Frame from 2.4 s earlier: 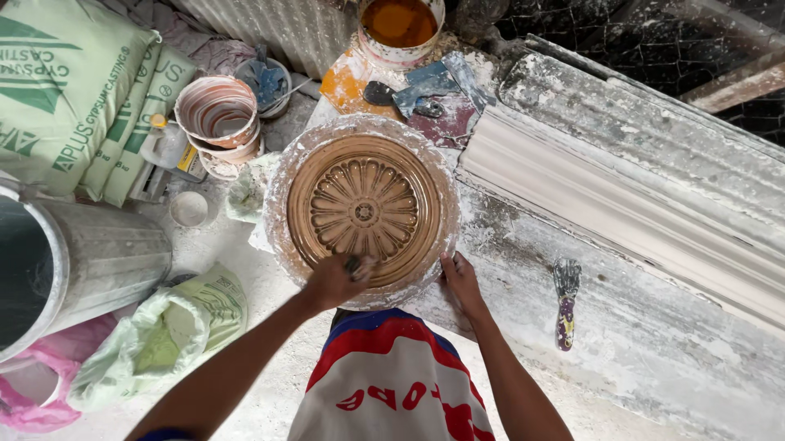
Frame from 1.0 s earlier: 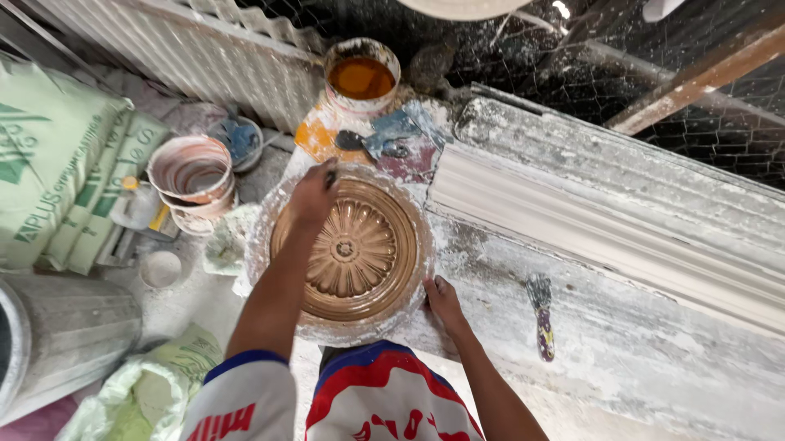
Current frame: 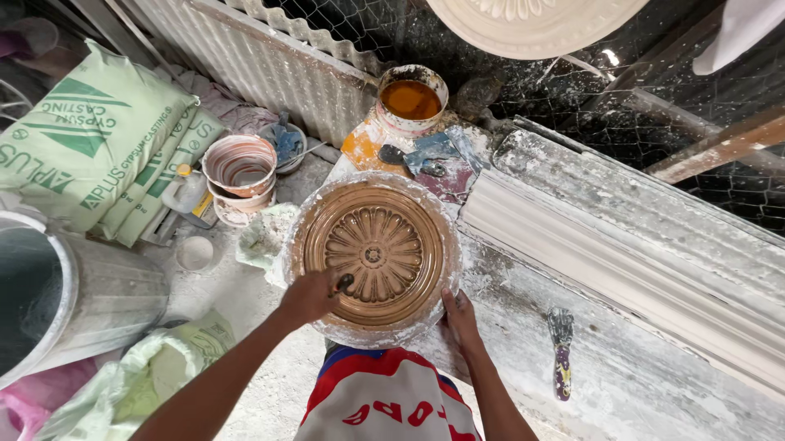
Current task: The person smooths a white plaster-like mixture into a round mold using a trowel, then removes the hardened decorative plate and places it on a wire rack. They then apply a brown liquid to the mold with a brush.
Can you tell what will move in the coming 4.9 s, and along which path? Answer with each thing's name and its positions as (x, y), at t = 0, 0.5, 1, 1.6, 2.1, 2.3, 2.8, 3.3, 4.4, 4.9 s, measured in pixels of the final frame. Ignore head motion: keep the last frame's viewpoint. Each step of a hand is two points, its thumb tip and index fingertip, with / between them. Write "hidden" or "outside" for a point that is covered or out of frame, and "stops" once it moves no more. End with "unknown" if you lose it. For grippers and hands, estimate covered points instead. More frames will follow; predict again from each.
black-handled paintbrush: (340, 284) (320, 248) (406, 285) (372, 293) (411, 213) (399, 204) (398, 248) (394, 287) (361, 266) (357, 230)
left hand: (337, 298)/(340, 272) (326, 254)/(324, 232) (419, 284)/(412, 280) (382, 317)/(395, 294) (424, 212)/(418, 217) (419, 207)/(416, 205) (413, 259)/(407, 252) (377, 249)/(378, 245) (354, 257)/(351, 248) (369, 241)/(374, 226)

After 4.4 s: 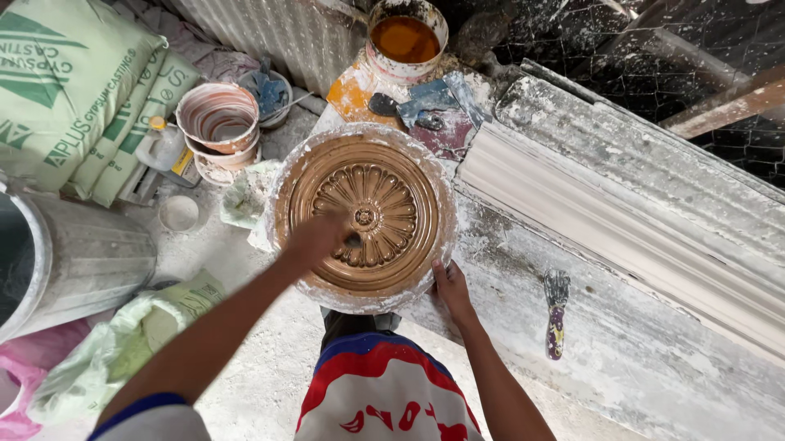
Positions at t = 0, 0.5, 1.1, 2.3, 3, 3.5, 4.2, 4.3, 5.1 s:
black-handled paintbrush: (347, 235) (341, 198) (362, 181) (370, 189) (345, 245) (418, 189) (387, 287) (417, 265) (405, 242)
left hand: (340, 227)/(336, 217) (354, 210)/(359, 193) (371, 205)/(369, 204) (395, 203)/(387, 195) (346, 237)/(344, 243) (429, 200)/(432, 181) (380, 289)/(381, 278) (418, 278)/(417, 264) (409, 255)/(410, 236)

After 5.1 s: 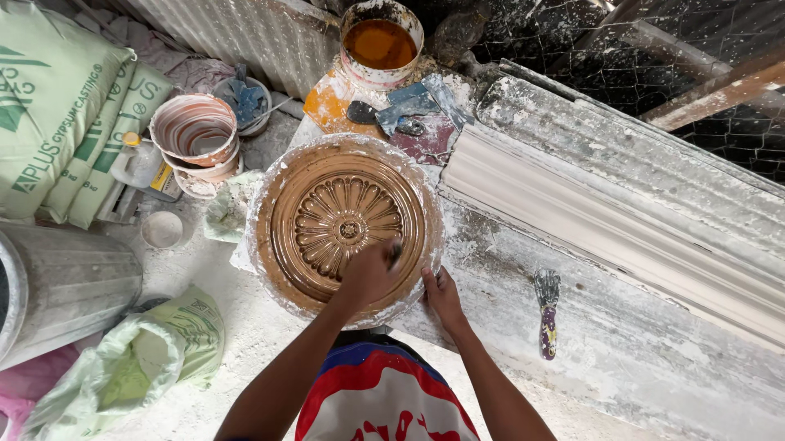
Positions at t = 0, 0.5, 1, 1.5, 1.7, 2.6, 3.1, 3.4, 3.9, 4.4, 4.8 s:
black-handled paintbrush: (392, 250) (343, 258) (344, 152) (393, 281) (406, 225) (360, 250) (349, 174) (396, 266) (290, 186) (419, 277) (295, 248)
left hand: (398, 264)/(398, 244) (341, 254)/(335, 248) (347, 165)/(348, 131) (398, 290)/(393, 278) (423, 241)/(415, 248) (365, 272)/(364, 257) (336, 181)/(339, 174) (391, 256)/(415, 246) (291, 199)/(284, 202) (417, 264)/(432, 262) (295, 265)/(303, 257)

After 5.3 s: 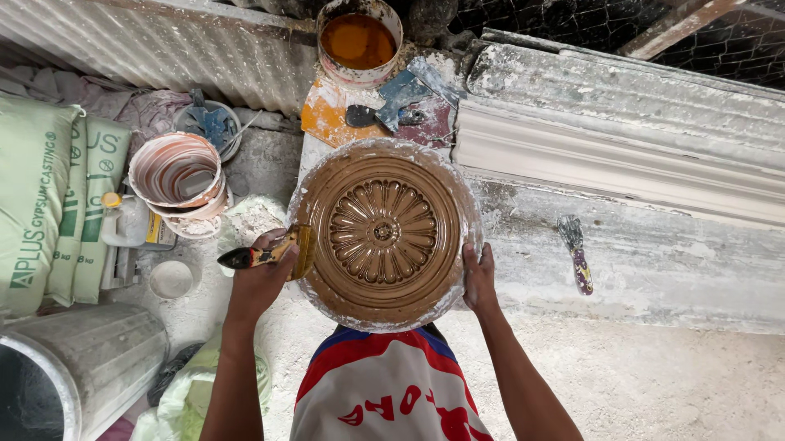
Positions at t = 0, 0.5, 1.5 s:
round brown rosette mold: (384, 233) (391, 193) (350, 182)
black-handled paintbrush: (272, 252) (209, 247) (218, 254)
left hand: (296, 251)/(286, 233) (232, 232)/(214, 217) (239, 240)/(223, 227)
right hand: (470, 246)/(476, 239) (488, 219)/(490, 220) (424, 225)/(428, 217)

